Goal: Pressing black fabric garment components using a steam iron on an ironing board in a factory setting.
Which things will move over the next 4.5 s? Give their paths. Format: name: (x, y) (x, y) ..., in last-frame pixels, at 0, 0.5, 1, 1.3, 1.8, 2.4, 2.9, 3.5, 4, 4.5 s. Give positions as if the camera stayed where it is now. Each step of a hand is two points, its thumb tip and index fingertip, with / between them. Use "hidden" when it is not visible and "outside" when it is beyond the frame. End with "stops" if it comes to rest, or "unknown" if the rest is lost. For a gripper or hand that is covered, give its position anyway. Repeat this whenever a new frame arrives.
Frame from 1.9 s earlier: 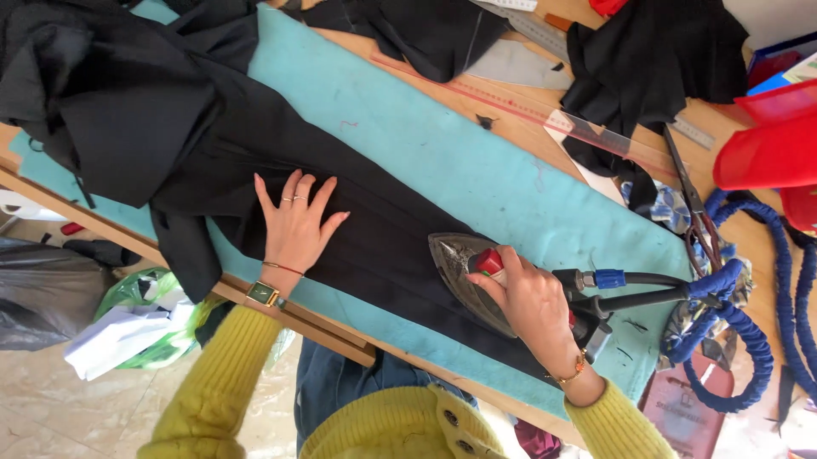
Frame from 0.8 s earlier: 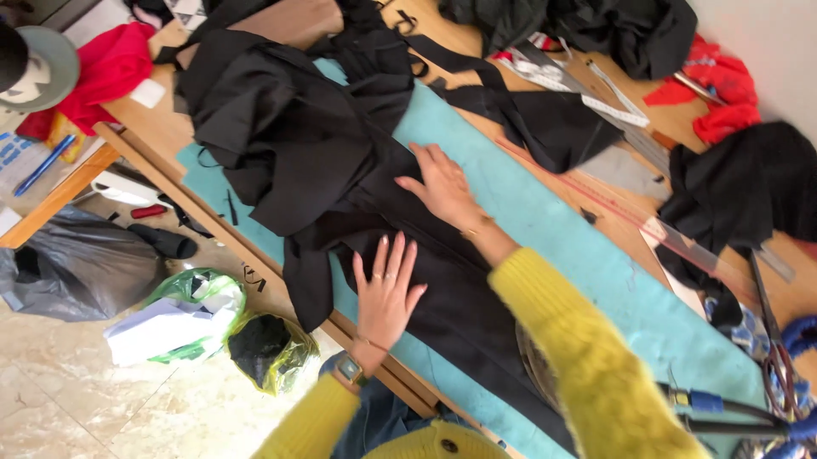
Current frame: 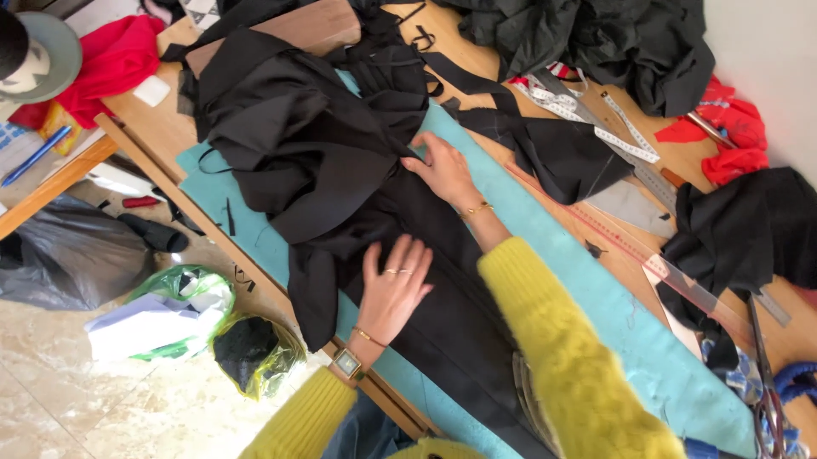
steam iron with red handle: (529, 395) (581, 419) (550, 382) (512, 332) (466, 294) (415, 237) (468, 292) (458, 290) (421, 238) (540, 379)
black garment: (383, 223) (393, 231) (388, 237) (378, 225) (369, 213) (358, 217) (368, 220) (366, 218) (362, 217) (404, 260)
left hand: (431, 287)/(429, 253) (428, 284)/(438, 245) (414, 264)/(412, 220) (393, 247)/(382, 199) (363, 215)/(367, 187) (345, 190)/(357, 176) (340, 194)/(354, 179) (339, 190)/(354, 178) (333, 185)/(349, 178) (429, 263)/(427, 224)
right hand: (405, 162)/(416, 147) (577, 405)/(576, 361) (542, 371)/(557, 349) (496, 321)/(511, 297) (444, 279)/(464, 254) (385, 212)/(409, 191) (447, 269)/(466, 260) (435, 269)/(453, 255) (396, 208)/(419, 202) (533, 365)/(554, 349)

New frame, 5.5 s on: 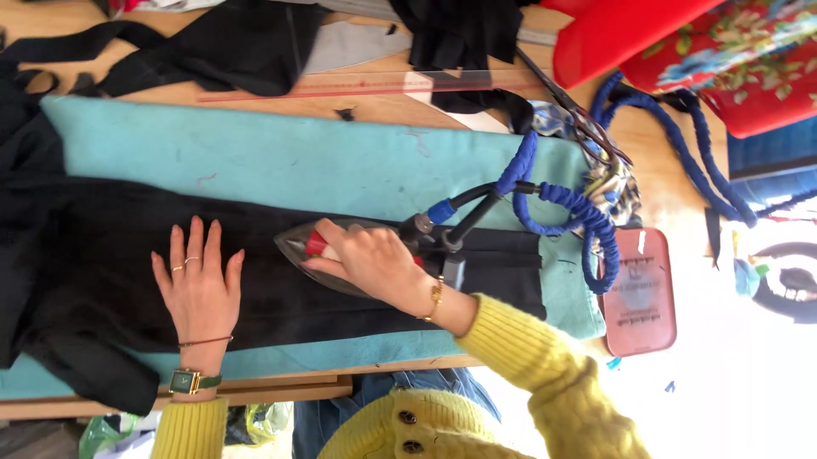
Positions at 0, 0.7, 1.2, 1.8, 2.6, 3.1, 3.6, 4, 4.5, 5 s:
steam iron with red handle: (355, 258) (564, 271) (447, 263) (489, 268) (565, 279) (575, 290) (613, 269) (577, 289) (564, 270) (569, 276)
left hand: (238, 251)/(213, 226) (237, 259)/(205, 233) (256, 248)/(229, 220) (273, 255)/(246, 226) (185, 260)/(135, 226) (186, 266)/(127, 230) (429, 310)/(419, 265) (458, 310)/(455, 269) (386, 284)/(370, 249) (388, 281)/(372, 248)
right hand: (309, 268)/(333, 232) (549, 289)/(550, 254) (408, 276)/(427, 241) (454, 282)/(465, 251) (545, 292)/(549, 260) (561, 301)/(571, 270) (598, 273)/(610, 241) (558, 295)/(567, 268) (545, 279)/(555, 262) (549, 279)/(562, 260)

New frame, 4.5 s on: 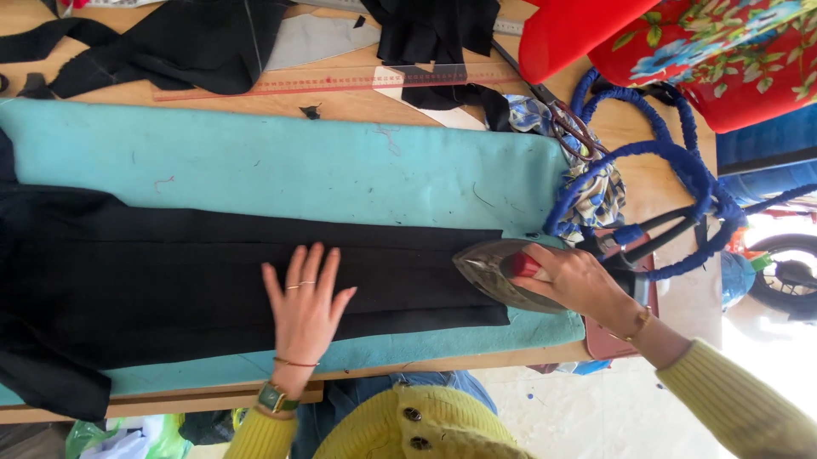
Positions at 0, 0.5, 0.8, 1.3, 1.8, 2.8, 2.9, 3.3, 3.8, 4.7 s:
steam iron with red handle: (536, 273) (542, 278) (564, 294) (622, 336) (659, 335) (654, 324) (654, 324) (654, 324) (633, 317) (599, 311)
left hand: (354, 288)/(336, 252) (355, 285)/(338, 251) (360, 303)/(342, 266) (375, 307)/(362, 267) (410, 316)/(406, 274) (485, 258)/(478, 241) (484, 257)/(477, 240) (480, 255)/(476, 240) (480, 253)/(477, 232) (472, 253)/(475, 233)
right hand: (518, 281)/(529, 264) (523, 281)/(537, 262) (539, 288)/(558, 266) (598, 310)/(613, 295) (648, 305)/(665, 301) (476, 306)/(489, 276) (477, 306)/(489, 275) (550, 297)/(565, 276) (623, 300)/(634, 285) (584, 312)/(604, 287)

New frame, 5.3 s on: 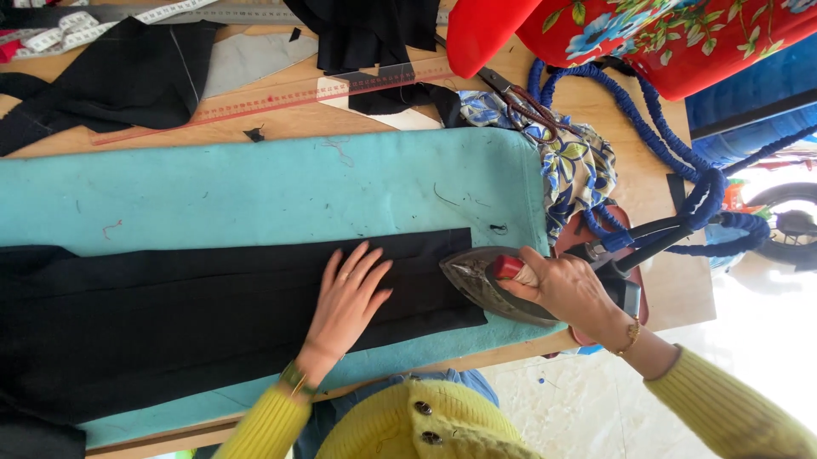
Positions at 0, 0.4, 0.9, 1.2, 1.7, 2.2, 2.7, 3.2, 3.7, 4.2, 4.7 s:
steam iron with red handle: (523, 283) (518, 287) (589, 308) (626, 307) stops
black garment: (179, 324) (179, 324) (179, 324) (179, 324) (179, 324) (157, 331) (153, 333) (162, 325) (161, 328) (166, 322) (153, 334)
left hand: (391, 289)/(390, 262) (370, 311)/(364, 270) (371, 312)/(366, 273) (370, 314)/(363, 272) (403, 321)/(396, 283) (411, 326)/(407, 288) (416, 318)/(410, 278) (434, 300)/(431, 264) (433, 295)/(430, 267) (443, 280)/(435, 269) (401, 288)/(411, 297)
right hand: (507, 285)/(526, 268) (504, 285)/(527, 268) (569, 286)/(593, 274) (632, 277)/(650, 285) (517, 278)/(520, 266) (453, 261)/(464, 254) (457, 257)/(465, 256) (460, 264)/(475, 249) (474, 262)/(479, 254) (419, 313)/(427, 302) (443, 309)/(450, 281)

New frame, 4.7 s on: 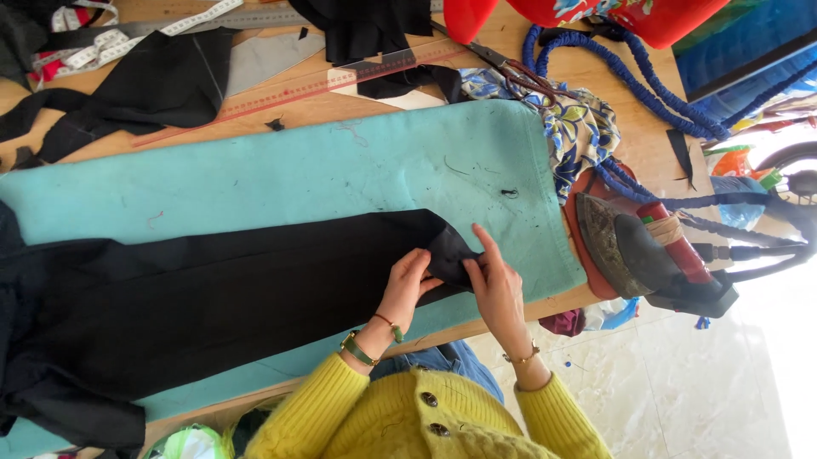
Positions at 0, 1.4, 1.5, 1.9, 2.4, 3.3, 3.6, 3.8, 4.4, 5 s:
left hand: (426, 252)/(437, 261) (388, 242)/(393, 236) (387, 244)/(392, 236) (398, 249)/(388, 224) (436, 234)/(428, 226) (463, 200)/(457, 194) (389, 229)/(380, 204) (361, 237)/(352, 204) (346, 227)/(337, 223) (465, 250)/(475, 224)
right hand: (469, 260)/(473, 233) (464, 266)/(467, 270) (483, 258)/(483, 272) (454, 293)/(470, 279) (439, 268)/(449, 246) (481, 268)/(484, 278) (467, 225)/(473, 229) (469, 207)/(477, 224) (468, 198)/(477, 211) (461, 319)/(472, 277)

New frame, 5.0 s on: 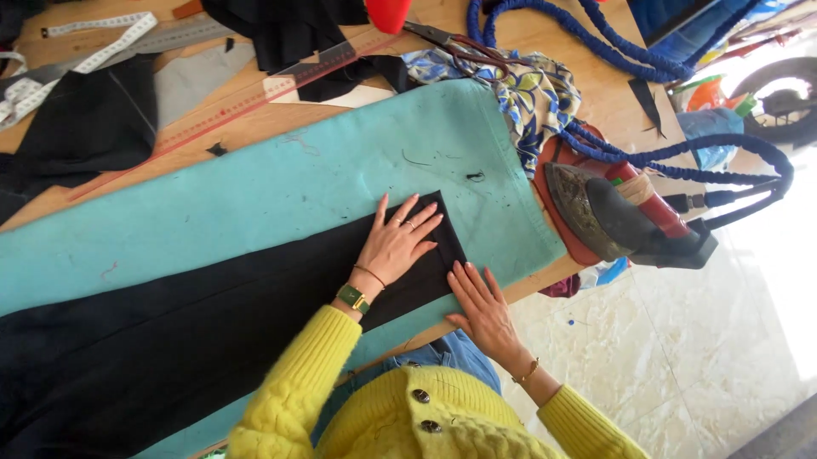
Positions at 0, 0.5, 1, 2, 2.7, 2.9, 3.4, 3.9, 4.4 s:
black garment: (185, 347) (196, 343) (204, 343) (195, 338) stops
left hand: (437, 245)/(443, 217) (444, 248)/(444, 216) (459, 245)/(450, 209) (429, 209)/(435, 196) (434, 199)/(426, 189) (435, 200)/(427, 189) (432, 201)/(425, 189) (428, 201)/(421, 187) (443, 207)/(423, 189)
right hand: (443, 317)/(446, 273) (462, 322)/(461, 286) (464, 268)/(472, 265) (472, 298)/(465, 272) (461, 291)/(471, 279) (474, 284)/(485, 284) (472, 287)/(460, 268) (528, 264)/(524, 240) (615, 180)/(621, 166)

